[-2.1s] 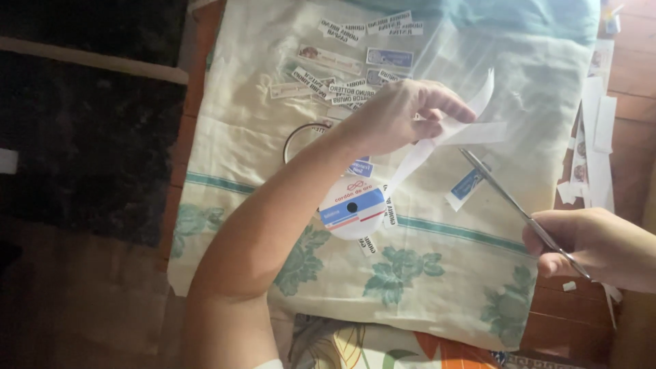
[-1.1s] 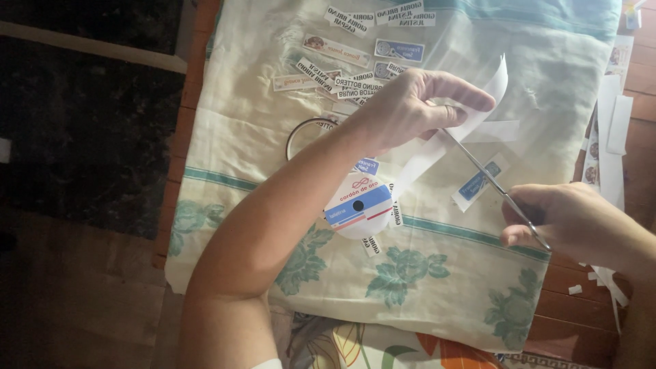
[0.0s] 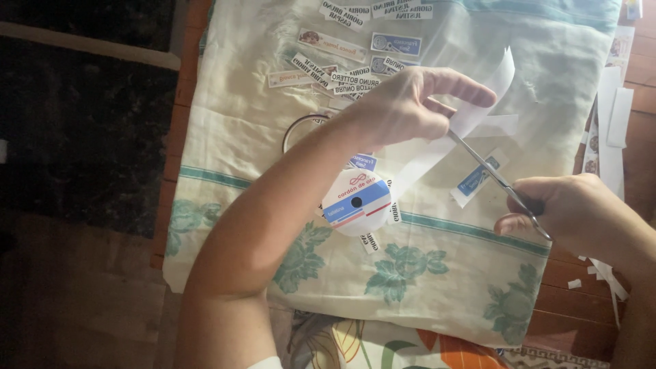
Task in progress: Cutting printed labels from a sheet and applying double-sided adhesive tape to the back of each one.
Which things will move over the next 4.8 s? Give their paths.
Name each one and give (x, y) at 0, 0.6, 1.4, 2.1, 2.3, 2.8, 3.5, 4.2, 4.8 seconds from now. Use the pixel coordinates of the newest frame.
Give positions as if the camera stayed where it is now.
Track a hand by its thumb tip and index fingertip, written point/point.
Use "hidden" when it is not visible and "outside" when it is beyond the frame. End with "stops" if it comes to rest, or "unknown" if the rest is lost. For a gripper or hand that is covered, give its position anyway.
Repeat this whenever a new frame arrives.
metal scissors: (498, 179) (497, 184) (489, 182) (487, 182) (486, 182) (482, 184) (478, 185) outside (509, 65)
white ribbon strip: (498, 82) (490, 111) (485, 117) (489, 120) (488, 119) (492, 124) (492, 127) (498, 137) (485, 127)
white ribbon strip: hidden hidden hidden hidden hidden hidden hidden (500, 129) (482, 119)
left hand: (441, 132)/(488, 107) (459, 157)/(485, 131) (452, 162)/(483, 136) (458, 169)/(487, 139) (458, 168)/(487, 138) (458, 175)/(487, 145) (457, 180)/(487, 149) (448, 197)/(492, 150) (457, 124)/(461, 105)
right hand: (492, 233)/(540, 224) (499, 246)/(539, 230) (486, 242)/(534, 230) (480, 240)/(528, 233) (481, 241)/(527, 230) (474, 244)/(524, 231) (469, 247)/(517, 234) (544, 190)/(548, 154) (518, 104)/(526, 88)

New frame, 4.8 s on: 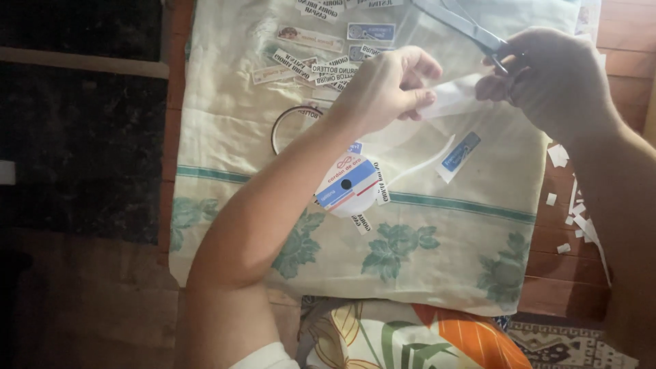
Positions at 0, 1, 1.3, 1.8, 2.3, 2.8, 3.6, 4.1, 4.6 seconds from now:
metal scissors: (482, 38) (485, 28) (494, 31) (570, 21) (583, 29) (470, 159) (477, 82) (506, 65) (489, 72)
white ribbon strip: (456, 96) (461, 76) (463, 75) stops
white ribbon strip: (459, 92) (456, 98) (461, 99) (523, 52) (558, 45) (475, 148) (465, 126) (470, 121) (471, 124)
left hand: (435, 99)/(436, 80) (440, 69)/(438, 69) (436, 68)/(435, 72) (460, 107)/(434, 72) (433, 145)/(420, 145) (471, 170)/(454, 174) (461, 153)/(458, 135) (457, 143)/(458, 141) (456, 144)/(457, 143)
right hand: (494, 75)/(500, 59) (493, 72)/(510, 49) (504, 73)/(520, 53) (570, 51)/(585, 52) (588, 73)/(584, 71) (492, 171)/(501, 156) (474, 132)/(501, 108) (478, 124)/(511, 99) (481, 126)/(516, 104)

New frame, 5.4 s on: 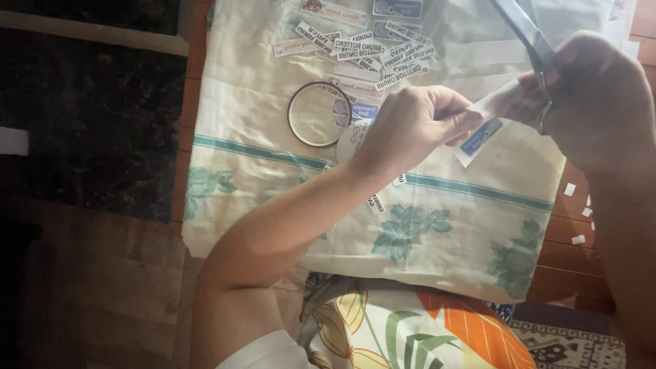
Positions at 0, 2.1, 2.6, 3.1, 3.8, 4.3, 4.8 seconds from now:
metal scissors: (536, 46) (564, 11) (563, 35) (563, 33) (562, 28) (552, 24) (544, 21)
blue label on white ribbon strip: (481, 137) (481, 137) (481, 137) (481, 137) (491, 116) (493, 69) (494, 16)
white ribbon strip: (494, 103) (486, 168) (484, 182) (486, 187) (488, 185) (485, 185) (491, 179)
left hand: (483, 119)/(475, 126) (468, 177)/(456, 176) (463, 190)/(444, 195) (464, 190)/(446, 195) (465, 190)/(443, 193) (469, 191)/(448, 194) (471, 188)/(453, 189)
right hand: (535, 99)/(553, 76) (573, 43)/outside (564, 55)/(589, 70) (534, 65)/(533, 57) (510, 104)/(499, 102) unknown

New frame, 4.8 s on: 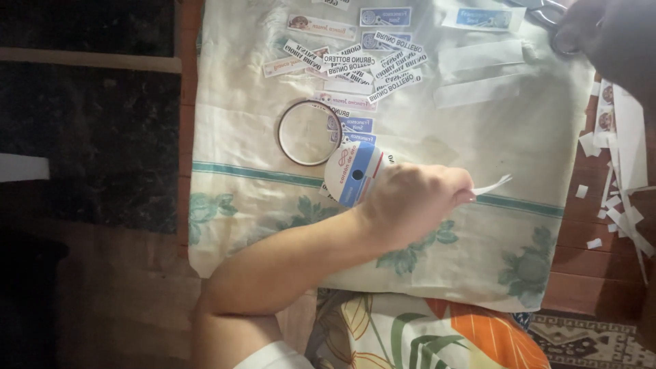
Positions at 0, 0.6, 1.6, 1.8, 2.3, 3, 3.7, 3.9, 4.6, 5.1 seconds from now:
metal scissors: (543, 10) (553, 11) (647, 72) (620, 104) (612, 97) (608, 92) (619, 64) (609, 95) (498, 199) (477, 188)
white ribbon strip: (491, 187) (489, 159) (479, 138) (479, 133) (476, 138) (480, 126) (475, 108) (446, 122) (450, 107) (456, 113)
left hand: (472, 196)/(453, 198) (473, 176)/(472, 165) (462, 158)/(466, 147) (465, 157)/(469, 150) (464, 153)/(466, 152) (465, 152)/(467, 139) (437, 149)/(463, 142) (424, 163)/(460, 141) (424, 164)/(459, 131) (426, 172)/(467, 133)
right hand: (562, 38)/(558, 36) (561, 44)/(577, 20) (538, 109)/(538, 86) (498, 137)/(526, 118) (510, 129)/(546, 116) (500, 125)/(539, 115) (500, 95)/(532, 96) (596, 156)/(574, 135) (518, 257)/(528, 228) (487, 240)/(514, 222)

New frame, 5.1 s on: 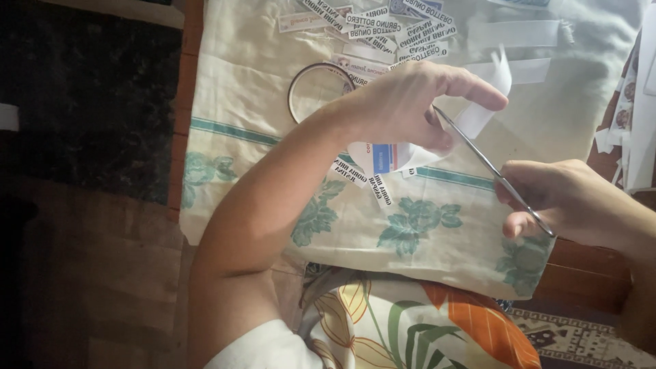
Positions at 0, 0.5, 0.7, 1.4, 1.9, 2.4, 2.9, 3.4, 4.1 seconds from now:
metal scissors: (494, 171) (491, 171) (491, 170) (488, 170) (487, 172) (543, 197) (504, 192) (504, 189) (518, 201)
white ribbon spool with blue label: (381, 154) (381, 154) (381, 154) (381, 154) (381, 154) (381, 154) (381, 154) (381, 154) (559, 29)
white ribbon strip: (490, 87) (488, 90) (490, 91) (501, 95) (500, 96) (513, 105) (509, 124) stops
white ribbon strip: hidden hidden hidden (497, 98) (497, 99) (510, 108) (517, 130) stops
left hand: (448, 148)/(499, 109) (446, 152)/(499, 112) (447, 153)/(502, 114) (455, 157)/(509, 119) (453, 155)/(510, 116) (481, 173)/(511, 134) (480, 117)/(527, 113) (389, 185)/(445, 95) (517, 157)/outside
right hand: (496, 225)/(521, 210) (494, 234)/(542, 203) (493, 228)/(541, 204) (484, 230)/(534, 204) (486, 222)/(529, 210) (582, 213)/(587, 208) (567, 206)/(554, 190) (564, 201)/(549, 188) (568, 74)/(600, 43)

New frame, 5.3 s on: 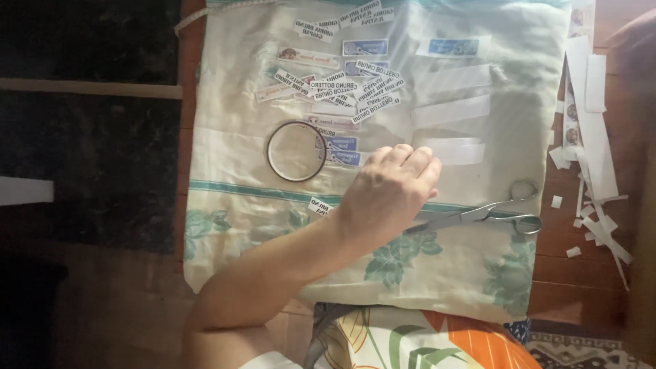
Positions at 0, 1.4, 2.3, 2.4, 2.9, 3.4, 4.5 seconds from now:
metal scissors: (474, 215) (474, 215) (474, 215) (474, 215) (474, 215) (474, 215) (462, 234)
white ribbon strip: (453, 155) (452, 175) stops
left hand: (430, 194)/(436, 161) (436, 195)/(446, 202) (416, 170)/(407, 122) (418, 172)/(409, 124) (418, 173)/(414, 135) (425, 196)/(421, 142) (338, 112)/(336, 112)

